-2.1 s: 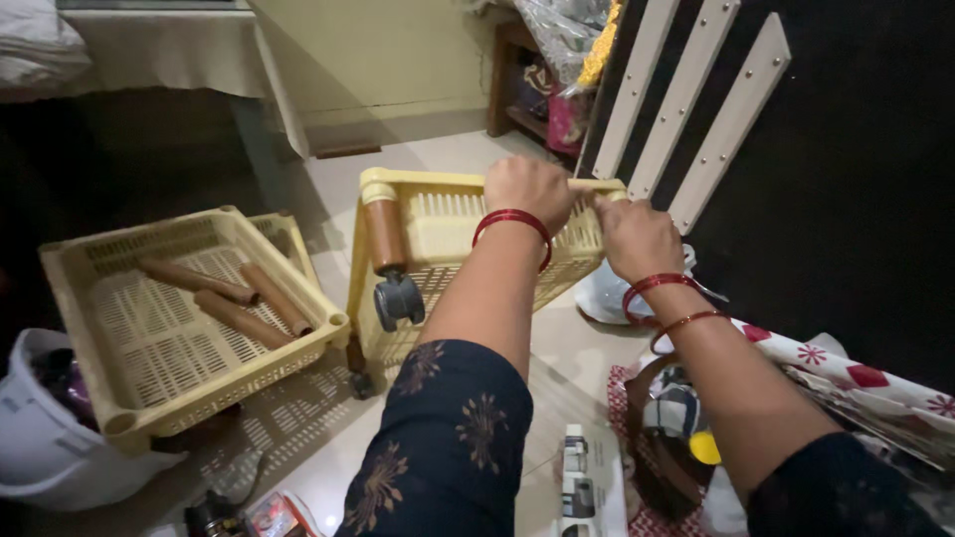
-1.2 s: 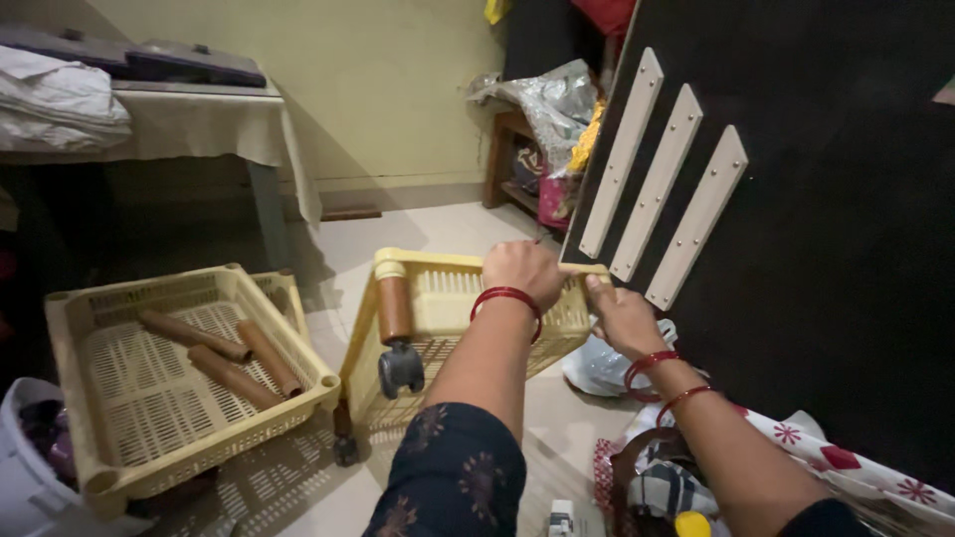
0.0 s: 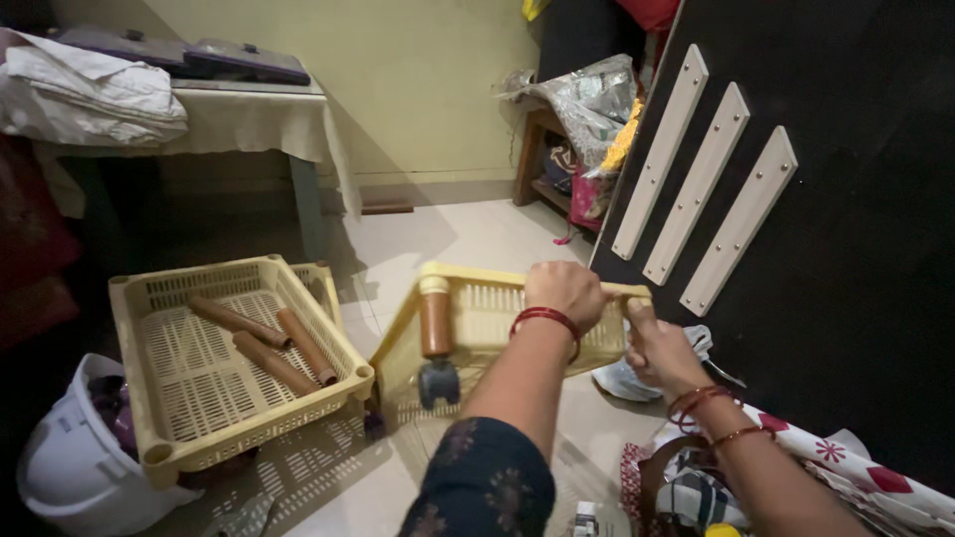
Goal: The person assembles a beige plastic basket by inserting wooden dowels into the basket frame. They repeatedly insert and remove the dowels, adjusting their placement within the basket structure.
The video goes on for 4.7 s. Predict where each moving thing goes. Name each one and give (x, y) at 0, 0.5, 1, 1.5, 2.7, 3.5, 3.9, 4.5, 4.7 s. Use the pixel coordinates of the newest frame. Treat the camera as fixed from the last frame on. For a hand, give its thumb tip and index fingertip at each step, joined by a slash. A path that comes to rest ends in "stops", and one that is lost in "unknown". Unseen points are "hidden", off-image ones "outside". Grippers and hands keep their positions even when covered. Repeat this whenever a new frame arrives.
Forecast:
beige plastic basket with wheeled legs: (485, 328) (475, 328) (475, 331) (476, 324) (571, 403) (578, 401) (593, 398) (545, 406) (527, 412)
short brown tube leg: (637, 321) (626, 320) (628, 326) (628, 332) (631, 435) (640, 439) (652, 436) (587, 342) (551, 306)
black caster wheel: (437, 383) (422, 385) (420, 386) (412, 386) hidden outside outside outside outside
left hand: (617, 294)/(579, 293) (606, 295)/(570, 297) (589, 293)/(569, 299) (593, 297)/(566, 302) (623, 441)/(582, 436) (590, 440)/(556, 438) (605, 435)/(570, 433) (561, 352)/(528, 363) (526, 323)/(503, 341)
right hand: (636, 298)/(635, 340) (616, 311)/(629, 337) (613, 315)/(616, 322) (625, 316)/(620, 350) (666, 425)/(629, 447) (661, 436)/(644, 435) (685, 420)/(657, 423) (701, 420)/(685, 416) (681, 378)/(667, 371)

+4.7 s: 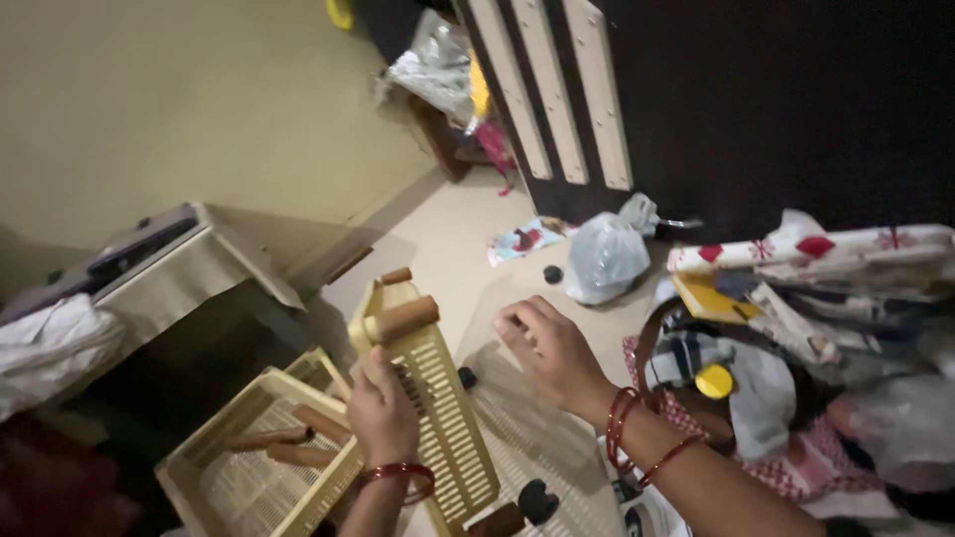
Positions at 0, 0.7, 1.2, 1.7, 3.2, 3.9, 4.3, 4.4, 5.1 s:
beige plastic basket with wheeled legs: (430, 410) (389, 391) (391, 398) (410, 389) (410, 387) (434, 378) (420, 374) (420, 379) (436, 372)
short brown tube leg: (406, 318) (331, 288) (321, 290) (336, 270) (314, 280) (387, 240) (369, 246) stops
left hand: (379, 351)/(391, 365) (334, 292)/(346, 317) (332, 290)/(350, 308) (333, 284)/(357, 304) (331, 284)/(351, 300) (349, 268)/(363, 283) (348, 268)/(364, 288) (347, 268)/(364, 289) (356, 264)/(371, 280)
right hand: (499, 327)/(499, 323) (325, 311)/(336, 289) (311, 297)/(329, 284) (296, 251)/(343, 262) (286, 267)/(323, 265) (358, 234)/(387, 233) (345, 243)/(368, 239) (317, 247)/(348, 242) (333, 229)/(366, 237)

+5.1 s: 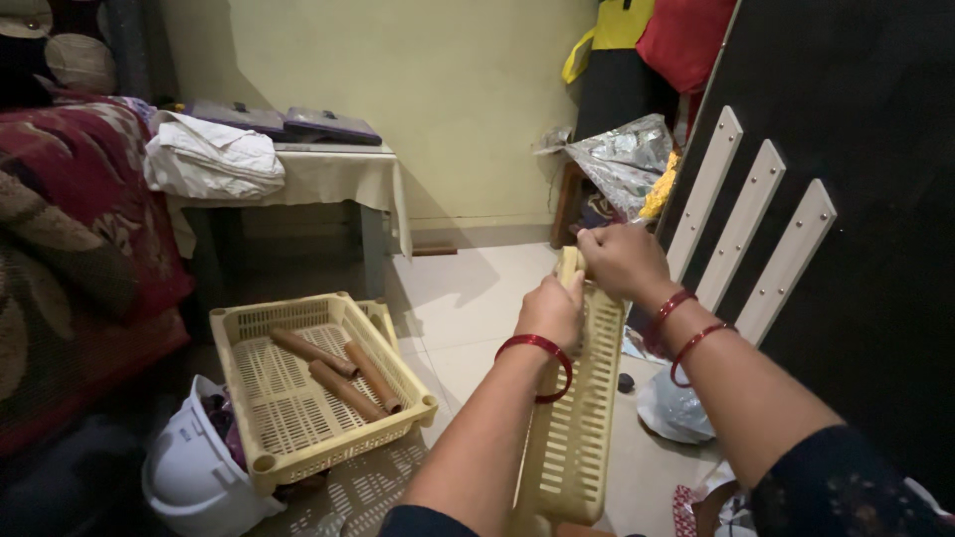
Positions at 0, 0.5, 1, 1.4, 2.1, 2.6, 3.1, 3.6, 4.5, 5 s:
short brown tube leg: (594, 268) (595, 267) (594, 266) (598, 268) (603, 268) (603, 268) (600, 271) (615, 274) (620, 286) (620, 282)
right hand: (582, 233)/(588, 255) (585, 244)/(599, 265) (582, 241)/(595, 276) (586, 247)/(593, 260) (596, 237)/(606, 264) (598, 241)/(611, 263) (599, 232)/(607, 256) (598, 233)/(614, 271) (609, 262)/(619, 279) (617, 241)/(625, 267)

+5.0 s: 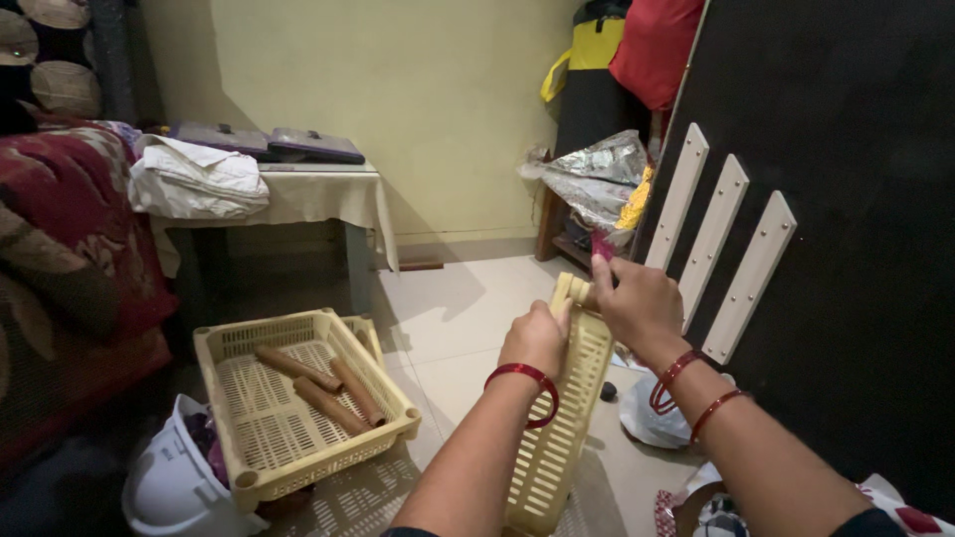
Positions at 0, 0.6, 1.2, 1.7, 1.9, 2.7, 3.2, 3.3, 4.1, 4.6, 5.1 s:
beige plastic basket with wheeled legs: (561, 410) (572, 408) (559, 405) (557, 409) (554, 415) (559, 418) (548, 415) (542, 420) (526, 428) (527, 436) (525, 454)
short brown tube leg: (600, 298) (611, 308) (614, 305) (616, 307) (615, 310) (628, 315) (632, 329) (640, 334) (581, 269) (536, 290) (482, 300)
black caster wheel: hidden hidden outside outside outside outside outside outside outside (579, 490) (618, 387)
left hand: (570, 301)/(548, 322) (575, 306)/(553, 326) (576, 303)/(552, 322) (575, 305)/(549, 325) (577, 307)/(551, 323) (585, 311)/(555, 326) (574, 306)/(547, 323) (565, 305)/(538, 324) (546, 289)/(519, 307) (515, 318)/(503, 310) (465, 310)/(449, 272)
right hand: (595, 260)/(605, 284) (596, 265)/(615, 301) (607, 274)/(609, 306) (612, 284)/(631, 298) (623, 277)/(624, 305) (602, 294)/(630, 298) (633, 286)/(618, 321) (647, 286)/(627, 316) (554, 256)/(591, 242) (522, 302)/(546, 269) (479, 314)/(499, 277)

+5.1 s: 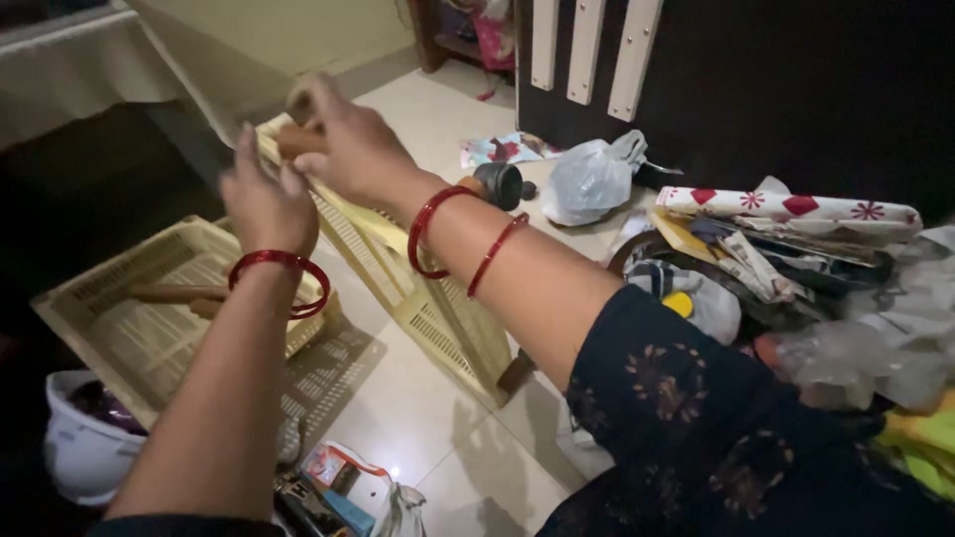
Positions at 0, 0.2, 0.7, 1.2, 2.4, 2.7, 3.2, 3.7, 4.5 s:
beige plastic basket with wheeled legs: (425, 291) (429, 293) (413, 261) (413, 270) (438, 266) (357, 244) (463, 284) (436, 238) (434, 237)
short brown tube leg: (301, 142) (301, 146) (208, 213) hidden (232, 333) stops
black caster wheel: (498, 185) (506, 182) (517, 165) hidden hidden hidden hidden (476, 201) (472, 197)
left hand: (294, 163)/(249, 121) (305, 183)/(273, 112) (230, 225)/(203, 227) (211, 286)/(171, 289) (386, 142)/(352, 126) (401, 153)/(359, 166) (417, 158)/(352, 138) (350, 137)/(371, 163) (332, 148)/(365, 170)
right hand: (306, 161)/(309, 104) (313, 167)/(298, 113) (333, 204)/(309, 157) (330, 191)/(324, 170) (351, 94)/(353, 78) (432, 128)/(444, 142) (463, 152)/(470, 153) (472, 162)/(473, 175) (472, 219)/(484, 168)

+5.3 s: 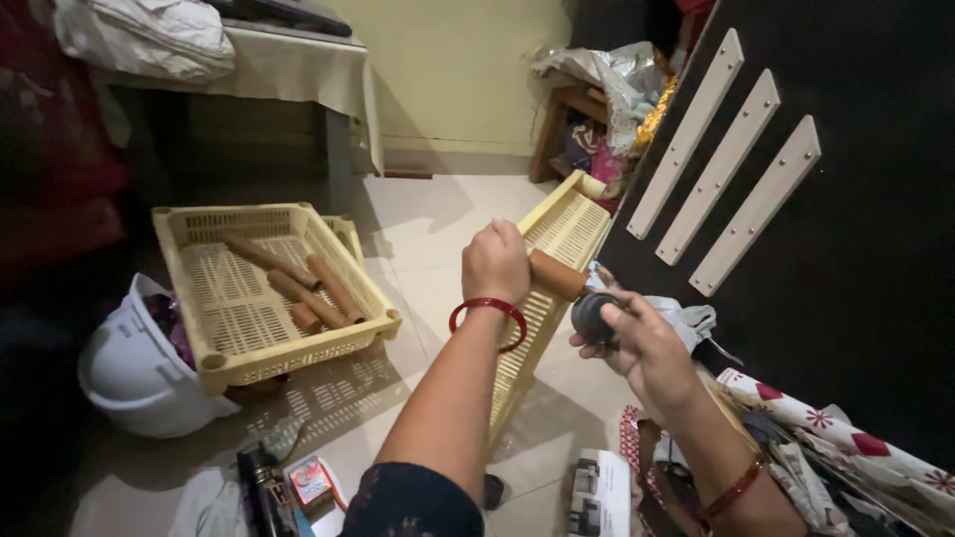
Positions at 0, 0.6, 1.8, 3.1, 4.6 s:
right hand: (615, 307)/(594, 299) (571, 310)/(587, 285) (613, 291)/(593, 284) (606, 299)/(592, 291) (596, 312)/(587, 298)

